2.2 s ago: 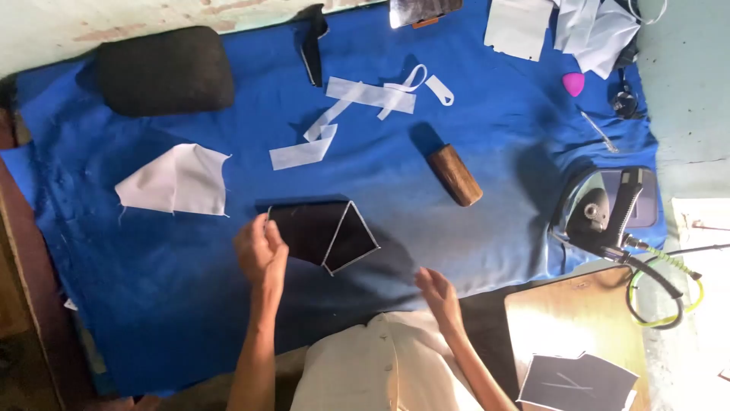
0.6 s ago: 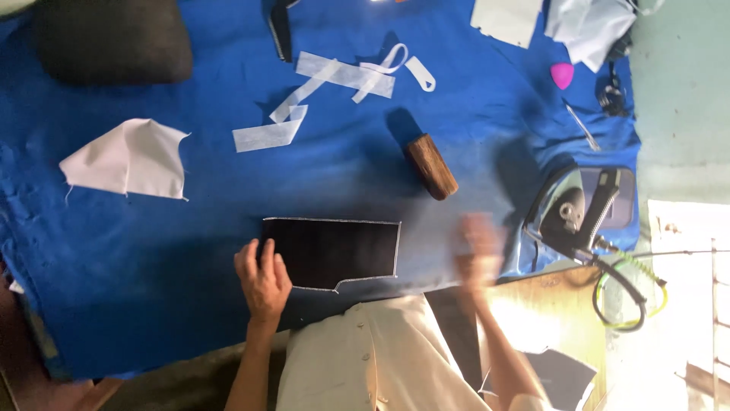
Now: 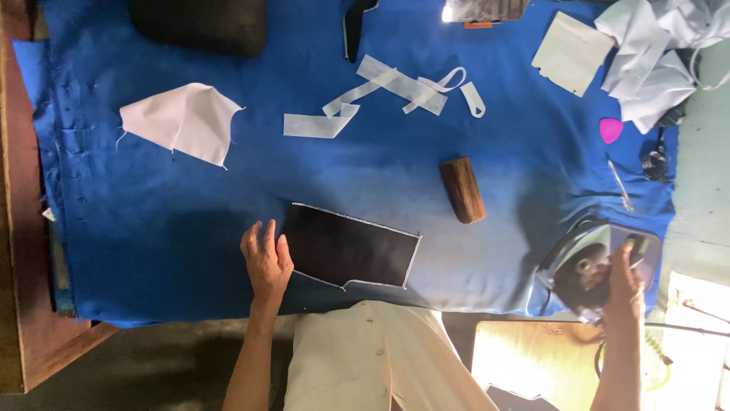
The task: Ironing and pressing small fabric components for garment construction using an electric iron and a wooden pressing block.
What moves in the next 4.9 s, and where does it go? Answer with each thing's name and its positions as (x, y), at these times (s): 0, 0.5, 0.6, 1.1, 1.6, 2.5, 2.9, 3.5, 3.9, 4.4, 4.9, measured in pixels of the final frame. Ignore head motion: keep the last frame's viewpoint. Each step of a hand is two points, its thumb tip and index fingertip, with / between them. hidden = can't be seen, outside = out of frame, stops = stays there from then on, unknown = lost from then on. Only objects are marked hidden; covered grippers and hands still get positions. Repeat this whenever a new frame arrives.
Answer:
electric steam iron: (595, 269) (395, 263) (372, 248) (302, 196) (331, 212) (309, 205) (329, 218) (282, 199) (379, 237) stops
wooden pressing block: (462, 190) (462, 190) (462, 190) (462, 190) (462, 190) (210, 174) (192, 223) (192, 217) stops
left hand: (282, 237)/(272, 222) (306, 210)/(285, 200) (303, 206)/(283, 197) (232, 143)/(233, 146) (419, 179)/(463, 169) (221, 189)/(194, 158) (221, 229)/(189, 204) (220, 220)/(191, 196) stops
right hand: (626, 240)/(607, 258) (370, 290)/(403, 279) (347, 277)/(379, 271) (268, 219)/(308, 219) (271, 199)/(301, 212) (297, 225)/(281, 221) (301, 240)/(338, 241) (248, 215)/(293, 217) (370, 267)/(387, 259) (375, 260)/(392, 256) (372, 258)/(390, 254)

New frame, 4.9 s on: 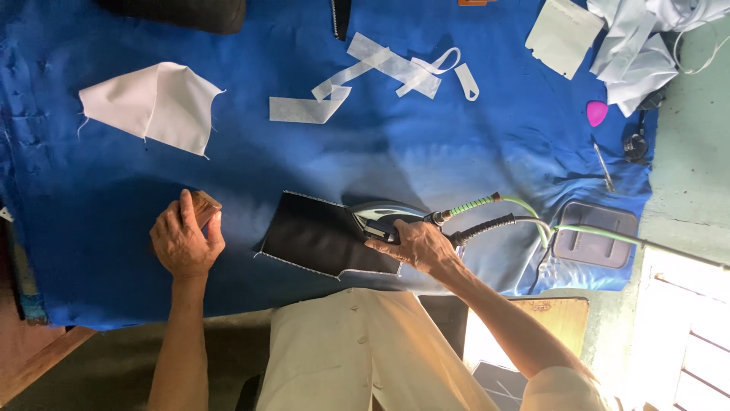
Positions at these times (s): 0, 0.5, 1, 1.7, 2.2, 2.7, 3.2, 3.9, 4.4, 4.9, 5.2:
electric steam iron: (395, 225) (393, 225) (377, 221) (325, 200) (409, 234) (300, 197) (396, 238) (586, 243) (589, 233) stops
wooden pressing block: (192, 213) (190, 215) (190, 212) (191, 212) (191, 214) (186, 215) (304, 206) (413, 175) (409, 171) stops
narrow white interfacing strip: (429, 69) (429, 69) (429, 69) (429, 69) (429, 69) (429, 69) (429, 69) (429, 69) (464, 69) (445, 221) (421, 203)
wide white interfacing strip: (394, 65) (394, 65) (394, 65) (394, 65) (394, 65) (394, 65) (394, 65) (394, 65) (394, 65) (407, 149) (348, 114)
left hand: (220, 215)/(185, 192) (219, 215)/(183, 192) (218, 214)/(182, 192) (218, 213)/(183, 190) (219, 213)/(185, 191) (214, 214)/(179, 190) (330, 227)/(341, 198) (448, 183)/(448, 160) (476, 81)/(467, 89) (440, 241)/(432, 246) (386, 228)/(378, 227)
right hand: (381, 249)/(399, 245) (374, 249)/(397, 245) (364, 253)/(385, 242) (287, 222)/(328, 219) (390, 263)/(418, 256) (257, 218)/(300, 213) (369, 257)/(395, 257) (620, 214)/(596, 242) (590, 234)/(594, 240) (479, 210)/(447, 203) (472, 194)/(448, 189)

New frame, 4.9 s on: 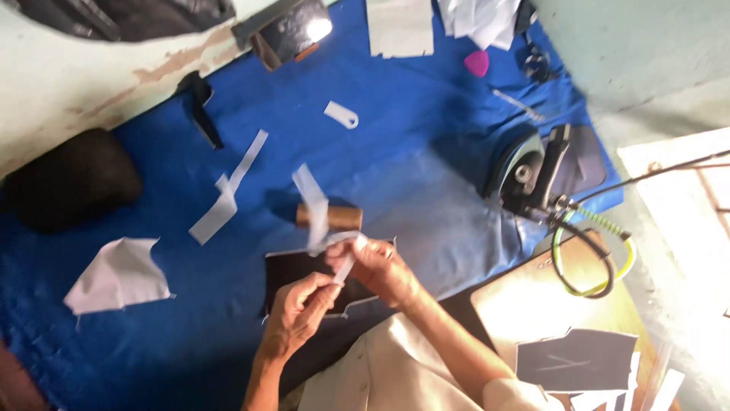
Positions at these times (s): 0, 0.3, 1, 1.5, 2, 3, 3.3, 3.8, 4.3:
narrow white interfacing strip: (346, 263) (325, 257) (327, 257) (331, 252) (325, 253) stops
wide white interfacing strip: (311, 205) (253, 203) stops
left hand: (336, 289)/(339, 294) (287, 302)/(291, 299) (269, 263)/(270, 263) (276, 258)/(272, 263) (268, 260)/(259, 261) (296, 272)/(286, 259) (295, 271)/(287, 258) (374, 266)/(376, 247) (376, 267)/(376, 248)
right hand: (357, 244)/(331, 251) (353, 228)/(339, 231) (378, 251)/(384, 254) (382, 245)/(392, 251) (382, 243)/(395, 248) (382, 244)/(393, 249) (384, 243)/(397, 249) (383, 241)/(396, 248) (536, 192)/(558, 186)

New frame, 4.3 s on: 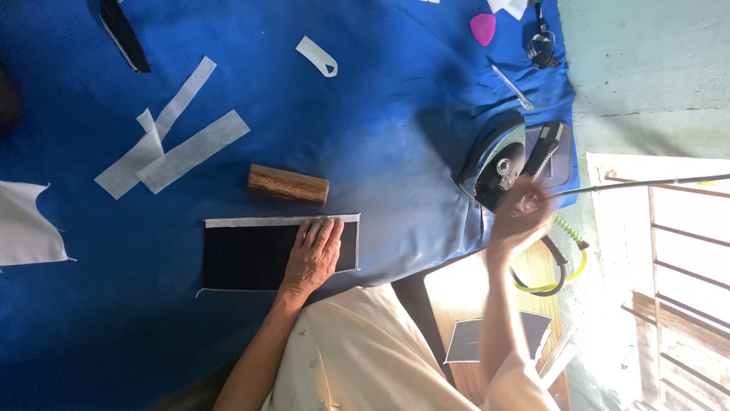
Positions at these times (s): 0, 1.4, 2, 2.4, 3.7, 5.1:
electric steam iron: (511, 167) (398, 243) (397, 243) (424, 237) (429, 209) (433, 208)
white pressing cloth: (25, 225) (25, 225) (25, 225) (25, 225) hidden (308, 236)
left hand: (339, 242)/(343, 222) (282, 238)/(278, 218) (226, 240)/(215, 220) (214, 239)/(206, 221) unknown
right hand: (518, 187)/(541, 185) (391, 264)/(403, 257) (392, 260)/(407, 262) (413, 235)/(428, 255) (421, 235)/(460, 193) (418, 233)/(458, 207)

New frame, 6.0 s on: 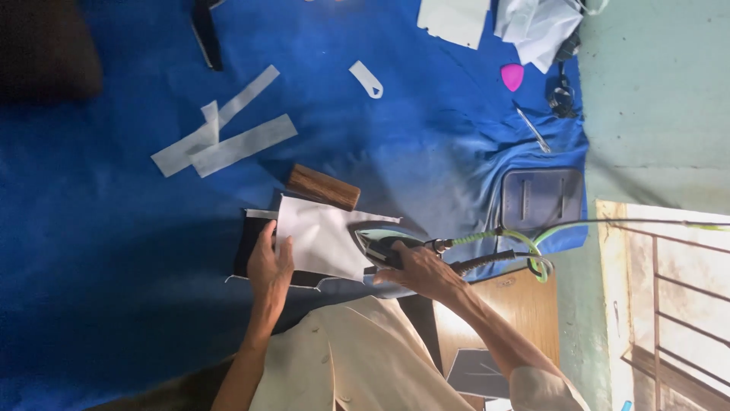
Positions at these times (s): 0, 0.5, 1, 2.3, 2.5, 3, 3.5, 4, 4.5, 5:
electric steam iron: (394, 244) (347, 240) (378, 234) (277, 217) (259, 214) (284, 219) (263, 221) (259, 218) (261, 221) (264, 225)
wooden pressing block: (324, 187) (324, 187) (324, 187) (324, 187) (324, 187) (342, 187) (263, 125) (66, 199) (66, 207) (66, 207)
wide white interfacing strip: (244, 145) (244, 145) (244, 145) (244, 145) (244, 145) (244, 145) (202, 161) (137, 171) (172, 150) (273, 75)
long folded white interfacing strip: (212, 124) (212, 124) (212, 124) (212, 124) (212, 124) (212, 124) (212, 124) (212, 124) (217, 124) (340, 76)
left hand: (287, 237)/(274, 220) (286, 245)/(275, 224) (268, 239)/(265, 216) (218, 228)/(220, 211) (205, 181)/(208, 165) (340, 194)/(368, 177) (289, 148)/(286, 103) (114, 183)/(84, 158) (203, 134)/(189, 126) (338, 81)/(337, 73)
right hand: (373, 274)/(396, 260) (324, 269)/(347, 255) (356, 258)/(379, 253) (249, 250)/(283, 238) (226, 241)/(265, 232) (234, 240)/(264, 232) (215, 239)/(257, 230) stops

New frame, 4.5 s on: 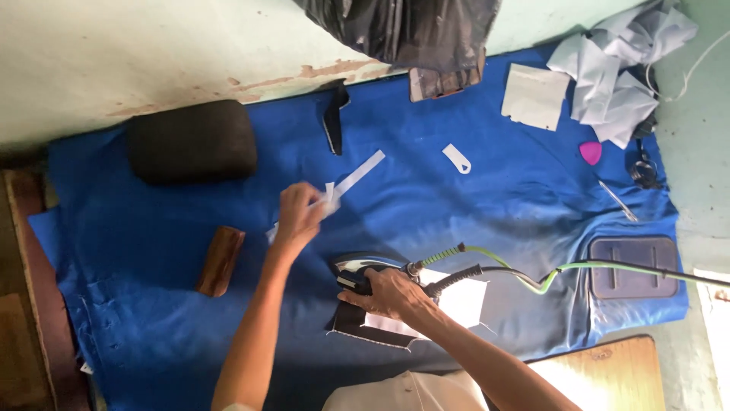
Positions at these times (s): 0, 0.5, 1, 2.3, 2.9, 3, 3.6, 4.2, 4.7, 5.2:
electric steam iron: (375, 280) (380, 284) (381, 280) (372, 279) (353, 271) (365, 276) (354, 273) (463, 300) (429, 291) (431, 293)
wooden pressing block: (220, 261) (220, 261) (220, 261) (234, 253) (243, 255) (248, 257) (256, 252) (376, 285) (335, 253) (340, 252)
wide white interfacing strip: (299, 217) (379, 156) (437, 130) stops
long folded white interfacing strip: (331, 195) (432, 154) (474, 119) stops
left hand: (324, 204)/(313, 198) (434, 161)/(435, 155) (317, 184)/(314, 171) (254, 244)/(221, 234) (261, 247)/(231, 238) (267, 249)/(237, 238) (276, 250)/(249, 234) (380, 298)/(400, 277) (354, 269)/(357, 241) (362, 264)/(357, 235)
right hand: (343, 299)/(370, 291) (345, 298)/(371, 291) (348, 299)/(368, 279) (347, 303)/(375, 296) (316, 292)/(349, 289) (333, 300)/(364, 296) (325, 298)/(357, 295) (440, 323)/(465, 325) (416, 324)/(433, 309) (408, 317)/(430, 318)

